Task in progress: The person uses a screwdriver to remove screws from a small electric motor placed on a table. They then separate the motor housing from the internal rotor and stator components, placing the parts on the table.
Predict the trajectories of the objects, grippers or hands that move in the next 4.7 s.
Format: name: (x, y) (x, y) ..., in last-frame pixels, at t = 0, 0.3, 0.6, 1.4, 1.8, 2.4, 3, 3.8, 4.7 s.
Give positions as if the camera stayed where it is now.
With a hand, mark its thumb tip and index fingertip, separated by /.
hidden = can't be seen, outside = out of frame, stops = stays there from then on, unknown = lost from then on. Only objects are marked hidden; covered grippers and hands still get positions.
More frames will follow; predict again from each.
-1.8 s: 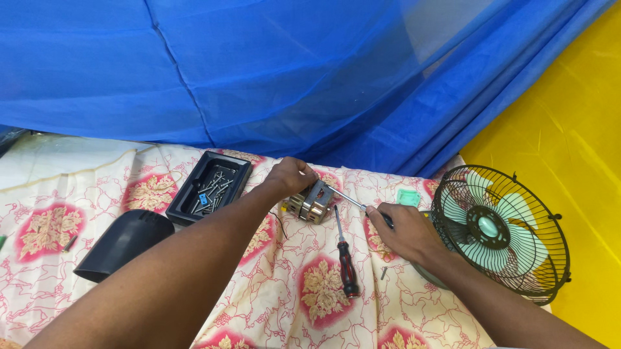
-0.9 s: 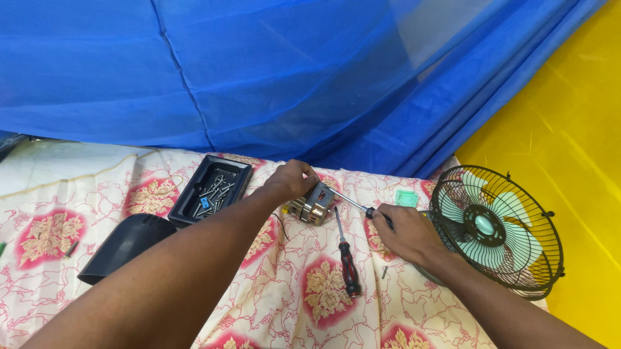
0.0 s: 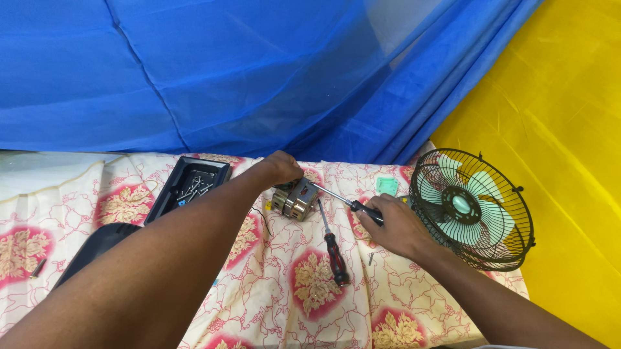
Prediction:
left hand: (302, 175)/(297, 178) (302, 173)/(296, 177) (301, 172)/(296, 175) (299, 172)/(290, 168) (300, 174)/(288, 174) (302, 176)/(295, 175) (300, 179)/(291, 178) (302, 171)/(290, 166) (299, 179)/(288, 176)

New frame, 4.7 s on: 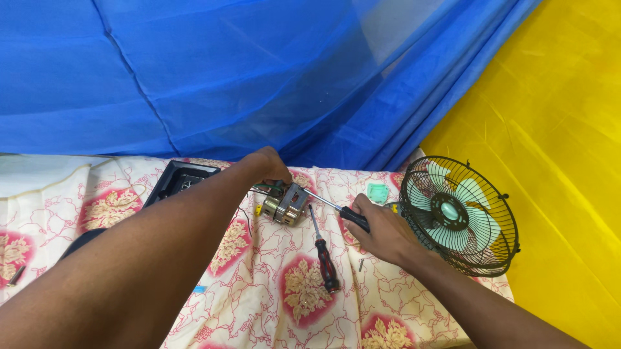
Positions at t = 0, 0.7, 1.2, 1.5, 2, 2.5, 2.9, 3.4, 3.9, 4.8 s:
right hand: (348, 225)/(359, 216) (348, 221)/(357, 211) (347, 228)/(361, 219) (349, 226)/(360, 221) (346, 225)/(352, 234) (339, 229)/(356, 220) (342, 232)/(361, 227) (342, 231)/(361, 226) (341, 234)/(357, 229) (344, 229)/(353, 234)

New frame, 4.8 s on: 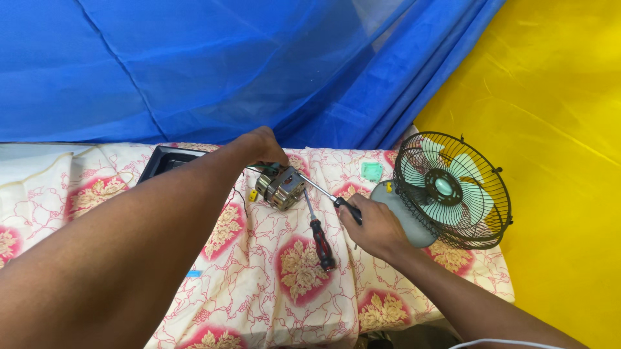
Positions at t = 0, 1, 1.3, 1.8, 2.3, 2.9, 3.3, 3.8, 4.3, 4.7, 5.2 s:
right hand: (342, 210)/(351, 215) (339, 211)/(348, 214) (338, 215)/(356, 210) (337, 213)/(356, 209) (336, 215)/(356, 212) (340, 207)/(352, 211) (337, 210)/(355, 200) (339, 214)/(356, 208) (336, 207)/(350, 211) (345, 201)/(352, 214) (343, 211)/(347, 224)

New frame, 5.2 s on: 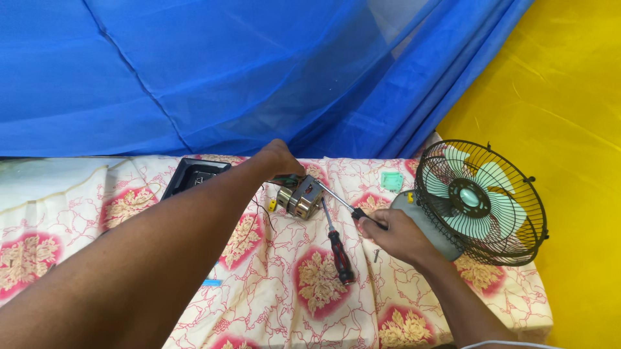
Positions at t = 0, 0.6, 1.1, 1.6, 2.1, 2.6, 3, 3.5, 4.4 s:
black-handled screwdriver: (356, 212) (355, 221) (357, 213) (381, 209) (358, 179) (346, 173) (339, 175) (350, 192) (338, 171)
small motor screw: hidden hidden hidden hidden hidden hidden hidden (322, 182) (220, 166)
left hand: (305, 174)/(288, 169) (309, 178)/(296, 175) (308, 171)/(295, 169) (306, 163)/(301, 164) (311, 163)/(307, 167) (319, 170)/(315, 171) (321, 170)/(318, 171) (318, 182)/(315, 178) (218, 160)/(216, 163)
right hand: (360, 223)/(364, 236) (365, 228)/(363, 248) (359, 226)/(366, 230) (380, 228)/(387, 219) (342, 189)/(344, 193) (331, 186)/(335, 191) (328, 189)/(334, 196) (339, 200)/(339, 212) (322, 180)/(324, 185)

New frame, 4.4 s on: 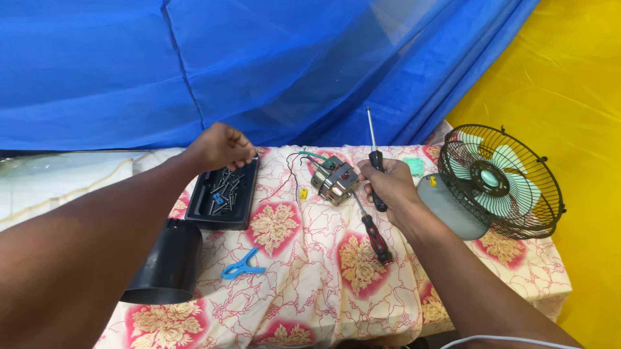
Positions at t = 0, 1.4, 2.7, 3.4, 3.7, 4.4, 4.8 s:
black-handled screwdriver: (376, 156) (408, 187) (413, 185) (411, 185) (402, 200) (429, 229) (429, 229)
motor core with copper windings and shaft: (333, 180) (342, 160) (351, 163) (334, 166) (320, 157) (373, 154) (389, 160)
brass-colored front motor housing cap: (324, 174) hidden hidden (335, 154) (319, 147) (370, 144) (387, 151)
metal rear motor housing cap: (341, 186) (347, 162) (356, 168) (335, 176) (323, 168) (378, 163) (394, 170)
left hand: (254, 151)/(251, 155) (348, 186)/(345, 144) (358, 188)/(349, 145) (337, 187)/(332, 146) (328, 181)/(314, 141) (382, 181)/(356, 142) (380, 153)/(370, 159)
right hand: (360, 165)/(361, 170) (390, 200)/(391, 211) (395, 200)/(399, 211) (390, 197)/(399, 214) (383, 215)/(401, 217) (365, 163)/(375, 157) (379, 167)/(386, 168)

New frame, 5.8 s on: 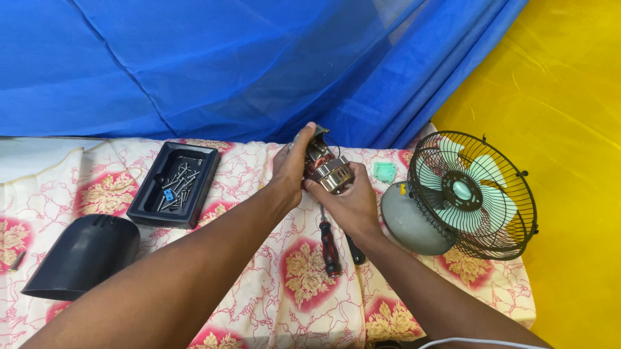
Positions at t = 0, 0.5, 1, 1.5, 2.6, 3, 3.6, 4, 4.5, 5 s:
motor core with copper windings and shaft: (327, 167) (340, 173) (346, 177) (337, 191) (329, 198) (333, 176) (326, 174) (305, 184) (292, 166) (285, 164)
brass-colored front motor housing cap: (314, 141) (276, 146) (289, 172) (373, 152) (371, 182) (371, 182) (371, 182) (371, 182) hidden hidden
metal rear motor housing cap: (335, 177) (342, 188) (347, 192) (339, 203) (332, 209) (338, 187) (338, 179) (330, 182) (343, 167) (365, 182)
left hand: (312, 125)/(318, 141) (250, 127)/(285, 142) (272, 140)/(268, 164) (362, 122)/(349, 134) (346, 147)/(337, 148) (336, 151)/(340, 171) (302, 136)/(322, 149) (288, 164)/(308, 171) (262, 150)/(302, 153) (253, 153)/(290, 154)
right hand: (310, 185)/(338, 168) (352, 175)/(339, 177) (359, 179)/(345, 183) (348, 184)/(340, 190) (332, 193)/(340, 192) (338, 173)/(334, 181) (322, 177)/(327, 178) (324, 171)/(321, 172) (356, 159)/(336, 149) (378, 181)/(365, 183)

